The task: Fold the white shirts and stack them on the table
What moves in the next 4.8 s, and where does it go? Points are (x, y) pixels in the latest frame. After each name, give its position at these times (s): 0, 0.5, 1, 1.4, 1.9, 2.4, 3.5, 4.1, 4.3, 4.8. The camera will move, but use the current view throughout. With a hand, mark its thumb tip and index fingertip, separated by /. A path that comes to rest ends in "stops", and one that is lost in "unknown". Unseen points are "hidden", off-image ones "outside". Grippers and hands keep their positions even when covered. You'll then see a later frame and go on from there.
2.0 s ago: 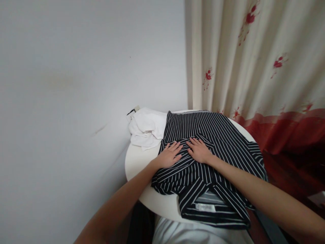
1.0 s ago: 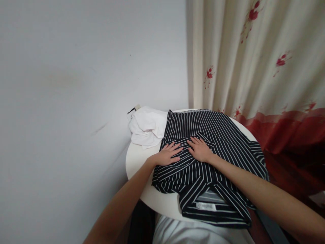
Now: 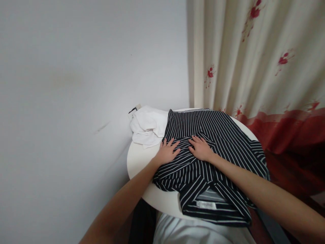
left hand: (180, 150)/(179, 142) (183, 153)/(189, 148) (177, 175)/(183, 162) (168, 146)/(176, 141) (175, 138)/(177, 139) (176, 138)/(176, 139) (189, 149)/(190, 140) (188, 148)/(187, 139) (188, 147)/(187, 138) (188, 148)/(190, 141)
right hand: (189, 147)/(189, 140) (194, 142)/(196, 136) (194, 142)/(196, 136) (197, 136)/(197, 131) (205, 137)/(206, 139) (206, 134)/(205, 136) (193, 142)/(194, 136) stops

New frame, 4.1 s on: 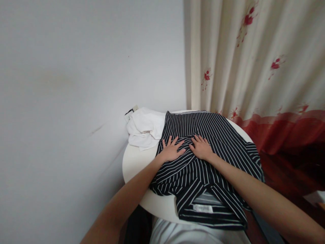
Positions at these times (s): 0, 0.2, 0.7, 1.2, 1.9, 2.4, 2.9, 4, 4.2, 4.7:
black shirt with white stripes: (204, 164) (204, 164) (204, 164) (202, 163) (198, 160) stops
left hand: (186, 150)/(184, 142) (185, 150)/(184, 141) (185, 151)/(187, 143) (185, 150)/(187, 143) (184, 148)/(185, 141) (183, 148)/(185, 141) (184, 148)/(185, 141) (184, 148)/(186, 142) (184, 149)/(186, 142) (204, 153)/(212, 150)
right hand: (190, 145)/(192, 138) (190, 145)/(192, 138) (190, 145)/(192, 139) (205, 135)/(203, 132) (256, 152)/(252, 142) (256, 151)/(256, 153) (264, 169)/(261, 168) (223, 127)/(225, 125) (215, 130)/(217, 130) (251, 140)/(249, 141)

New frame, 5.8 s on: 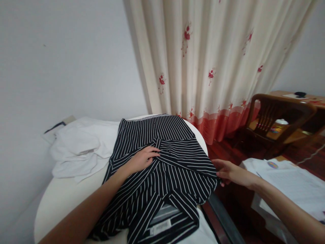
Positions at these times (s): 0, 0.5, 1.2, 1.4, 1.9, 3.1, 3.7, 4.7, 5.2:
left hand: (151, 158)/(161, 157) (148, 161)/(162, 154) (157, 160)/(162, 151) (157, 164)/(163, 153) (158, 164)/(162, 152) (158, 164)/(162, 152) (146, 190)/(156, 172) outside/(156, 219) outside/(150, 222)
right hand: (216, 174)/(209, 164) (183, 150)/(183, 142) (171, 151)/(170, 141) (163, 144)/(161, 139) (163, 141)/(163, 137) (191, 159)/(187, 149) (197, 223)/(181, 190) (195, 216)/(176, 204) (186, 190)/(187, 196)

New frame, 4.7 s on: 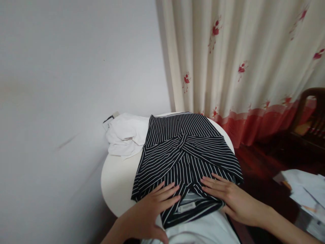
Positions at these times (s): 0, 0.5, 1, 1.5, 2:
black shirt with white stripes: (184, 159) (184, 158) (184, 151) stops
left hand: outside/(182, 197) (169, 230)/(177, 199) (161, 173)/(164, 163) (153, 183)/(155, 172) (146, 192)/(145, 189)
right hand: (219, 205)/(200, 190) (210, 180)/(211, 186) (205, 163)/(200, 157) (230, 158)/(227, 158) (239, 183)/(235, 176)

